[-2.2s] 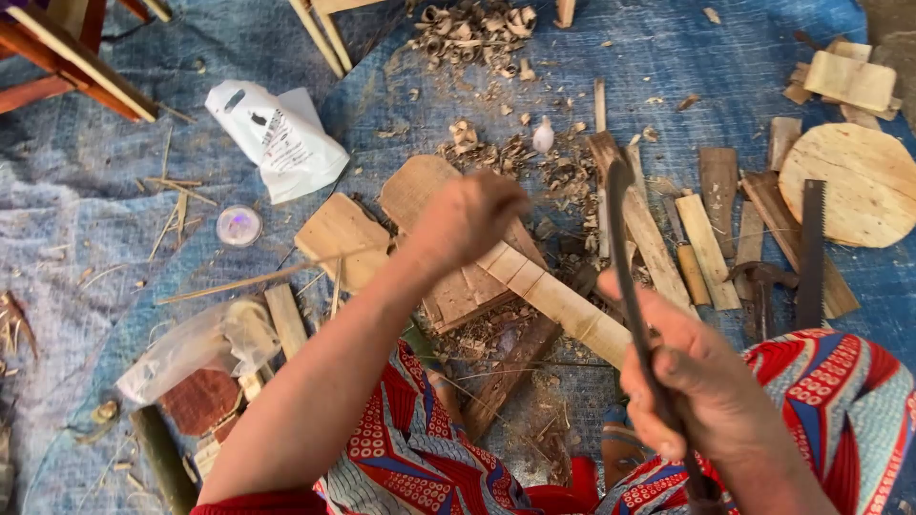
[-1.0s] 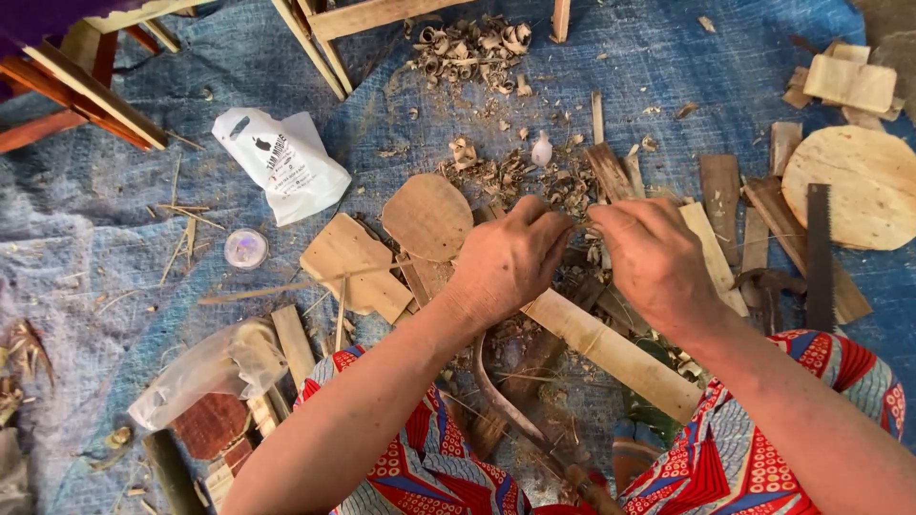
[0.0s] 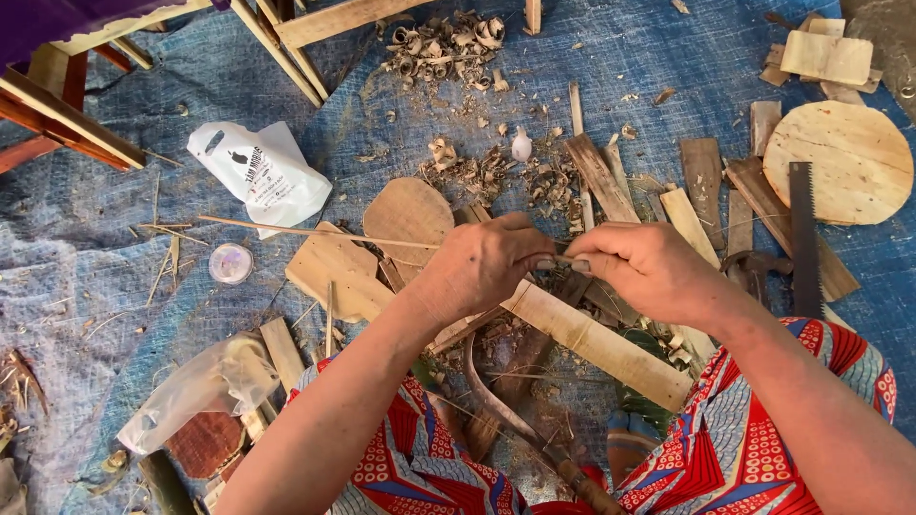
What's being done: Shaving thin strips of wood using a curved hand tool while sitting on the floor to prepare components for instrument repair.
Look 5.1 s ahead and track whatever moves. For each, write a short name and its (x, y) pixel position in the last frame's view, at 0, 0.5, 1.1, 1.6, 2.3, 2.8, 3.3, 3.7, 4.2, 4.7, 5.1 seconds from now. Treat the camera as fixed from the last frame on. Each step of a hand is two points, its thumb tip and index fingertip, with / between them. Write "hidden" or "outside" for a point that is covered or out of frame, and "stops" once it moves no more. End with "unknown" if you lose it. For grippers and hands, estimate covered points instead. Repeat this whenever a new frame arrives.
long thin bamboo strip: (386, 242) (423, 277) (475, 288) (477, 288) (479, 288) (483, 287) (487, 289) (495, 294) (528, 298) stops
short bamboo sliver: hidden (610, 226) (603, 224) (607, 222) (611, 225) (617, 227) (620, 228) (625, 227) (642, 222) stops
left hand: (549, 255)/(545, 252) (541, 230)/(558, 215) (581, 234)/(584, 224) (589, 234)/(585, 220) (596, 239)/(583, 225) (597, 243)/(584, 228) (608, 243)/(596, 230) (612, 244)/(598, 230) (593, 268)/(596, 255) (599, 266)/(598, 253) (600, 266)/(601, 256)
right hand: (588, 259)/(571, 263) (610, 229)/(592, 226) (601, 240)/(597, 231) (607, 238)/(606, 225) (612, 242)/(610, 228) (616, 245)/(615, 232) (616, 245)/(617, 232) (625, 234)/(627, 225) (668, 211)/(661, 200) (665, 215)/(661, 205) (665, 219)/(664, 205)

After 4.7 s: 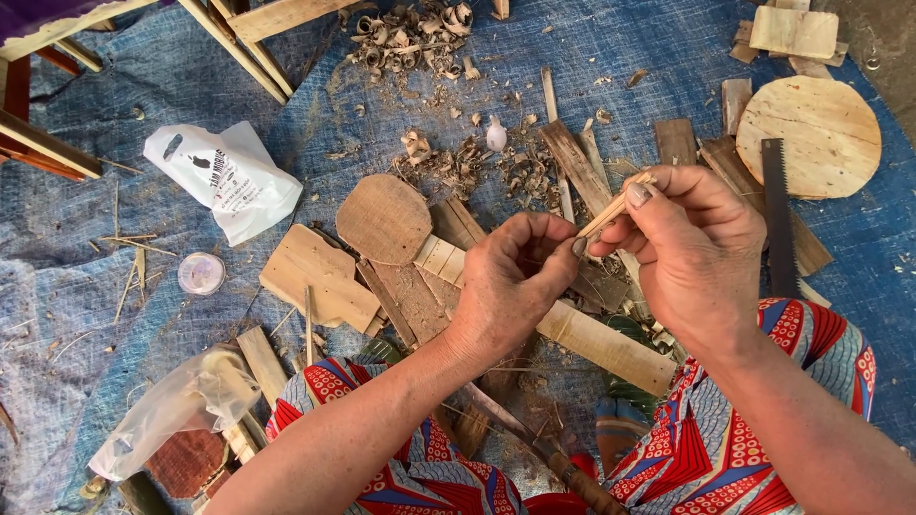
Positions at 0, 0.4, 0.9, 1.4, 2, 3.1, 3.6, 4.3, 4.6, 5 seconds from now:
curved billhook knife: (532, 441) (532, 441) (532, 441) (532, 441) (532, 441) (556, 386) (575, 368) stops
long thin bamboo strip: (508, 293) (507, 294) (488, 260) (377, 247) (364, 252) (423, 273) (469, 313) (487, 325) stops
left hand: (575, 254)/(573, 241) (576, 255)/(576, 244) (542, 231)/(542, 225) (433, 174)/(426, 167) (411, 178)/(408, 187) (478, 238)/(483, 225) (530, 311)/(523, 310) (538, 329)/(563, 309) stops
right hand: (638, 199)/(633, 189) (639, 202)/(637, 188) (643, 197)/(637, 190) (464, 306)/(472, 306) (478, 385)/(484, 375) (562, 437)/(545, 277) (588, 411)/(569, 268) (590, 409)/(560, 297) (591, 404)/(561, 300) (595, 398)/(568, 311)

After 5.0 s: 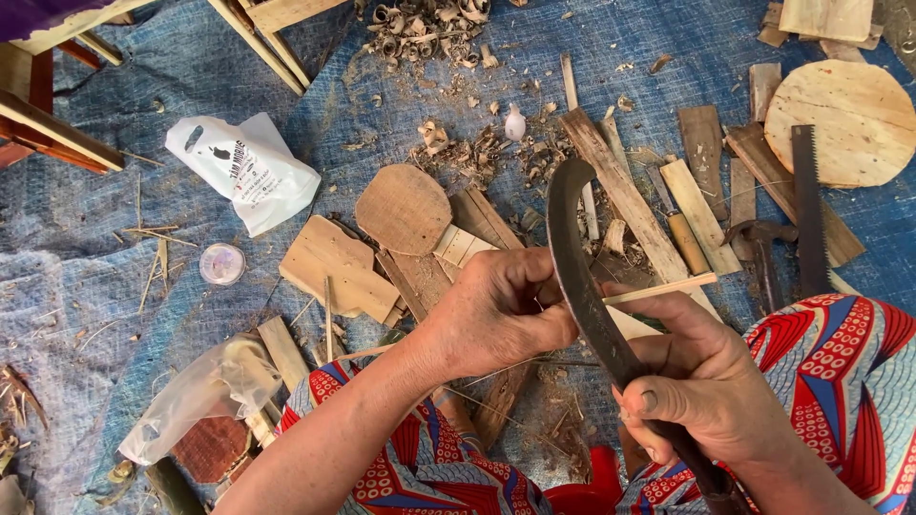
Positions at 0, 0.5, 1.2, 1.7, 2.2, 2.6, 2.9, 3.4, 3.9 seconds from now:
curved billhook knife: (618, 360) (620, 357) (628, 356) (632, 358) (636, 351) stops
long thin bamboo strip: (522, 319) (526, 323) (542, 323) (543, 323) (551, 320) (546, 320) (548, 327) (561, 336) (561, 330)
left hand: (580, 320)/(607, 299) (584, 326)/(608, 303) (600, 334)/(629, 305) (598, 343)/(629, 312) (603, 334)/(636, 298) (597, 330)/(618, 311) (603, 338)/(629, 311) (597, 358)/(628, 335) (609, 335)/(609, 346)
right hand: (637, 391)/(606, 301) (640, 391)/(614, 311) (649, 388)/(626, 305) (651, 388)/(622, 296) (649, 375)/(630, 299) (655, 374)/(632, 297) (658, 383)/(633, 304) (659, 394)/(641, 326) (657, 382)/(640, 311)

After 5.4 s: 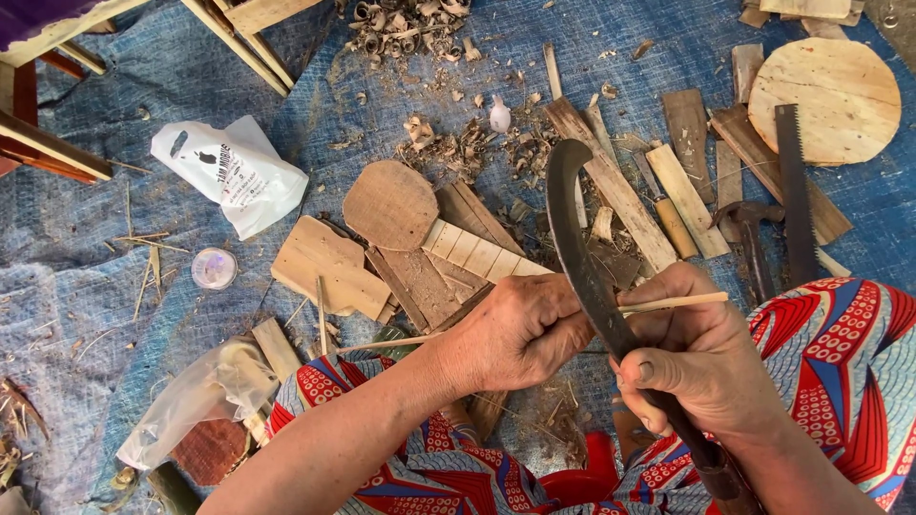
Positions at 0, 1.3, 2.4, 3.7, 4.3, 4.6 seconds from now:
curved billhook knife: (621, 340) (646, 346) (548, 429) stops
long thin bamboo strip: (530, 323) (480, 295) (375, 241) (381, 281) (399, 262) (346, 243)
short bamboo sliver: hidden hidden hidden hidden (557, 237) (488, 261)
left hand: (592, 330)/(614, 315) (560, 280)/(575, 261) (457, 192)/(455, 182) (508, 213)/(502, 214) (515, 251)/(524, 243) (447, 178)/(451, 166)
right hand: (636, 364)/(632, 308) (668, 332)/(598, 230) (518, 258)/(502, 247) (542, 210)/(541, 214) (572, 232)/(561, 243) (486, 265)/(489, 258)

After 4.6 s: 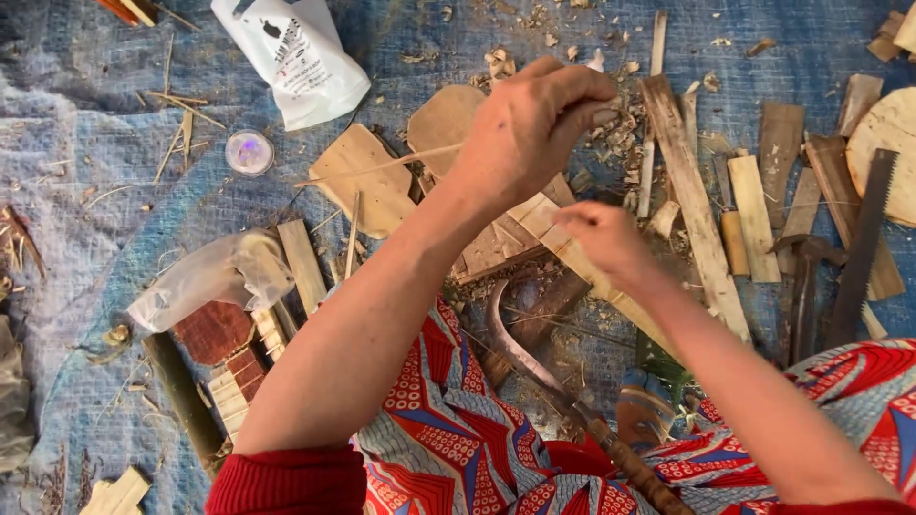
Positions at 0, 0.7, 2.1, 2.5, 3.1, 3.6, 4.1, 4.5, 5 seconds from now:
long thin bamboo strip: (458, 147) (485, 153) (509, 224) (514, 226) (523, 249) (497, 230) (441, 171) (435, 168) (450, 163)
short bamboo sliver: (558, 216) hidden (635, 187) (637, 189) (678, 207) (632, 234) (564, 250) (537, 257) (519, 249)
left hand: (599, 106)/(607, 94) (609, 152)/(620, 134) (592, 211)/(585, 189) (596, 209)/(591, 191) (607, 209)/(612, 200) (567, 171)/(577, 166) (496, 116)/(500, 99) (491, 122)/(492, 106) (504, 125)/(504, 116)
right hand: (558, 219)/(558, 214) (517, 243)/(524, 242) (632, 213)/(630, 207) (640, 216)/(637, 211) (686, 211)/(680, 222) (633, 235)/(633, 242) (561, 311)/(585, 330) (540, 259)/(542, 256) (526, 258)/(532, 259)

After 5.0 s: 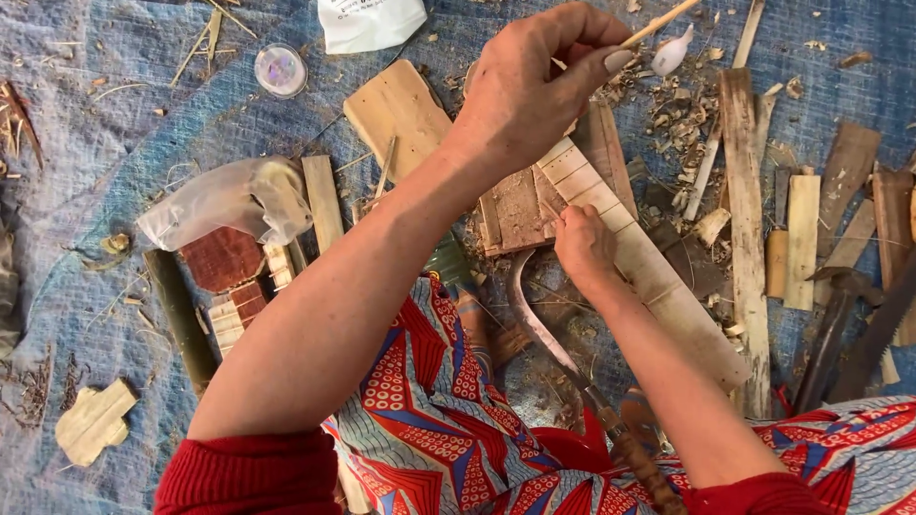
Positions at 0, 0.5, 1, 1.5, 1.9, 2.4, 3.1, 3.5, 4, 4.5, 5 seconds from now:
long thin bamboo strip: (537, 97) (535, 108) (582, 180) (596, 187) (602, 192) (599, 198) (597, 202) (596, 204) (635, 190) stops
short bamboo sliver: (555, 212) (588, 197) (764, 126) (746, 137) (760, 148) (762, 156) (763, 161) (756, 162) (799, 163) (776, 168) (775, 170)
left hand: (621, 59)/(622, 47) (625, 68)/(629, 62) (692, 146)/(694, 137) (705, 158)/(703, 137) (716, 167)/(713, 149) (700, 176)/(700, 156) (695, 182)/(698, 164) (696, 183)/(697, 167) (699, 180)/(698, 170) (707, 186)/(702, 172) (698, 186)/(700, 179)
right hand: (560, 222)/(567, 225) (587, 204)/(586, 196) (731, 151)/(733, 152) (713, 163)/(720, 162) (759, 156)/(760, 139) (755, 164)/(758, 153) (751, 166)/(755, 161) (742, 168)/(748, 162) (816, 159)/(818, 156) (785, 170)/(787, 169) (779, 170)/(786, 170)

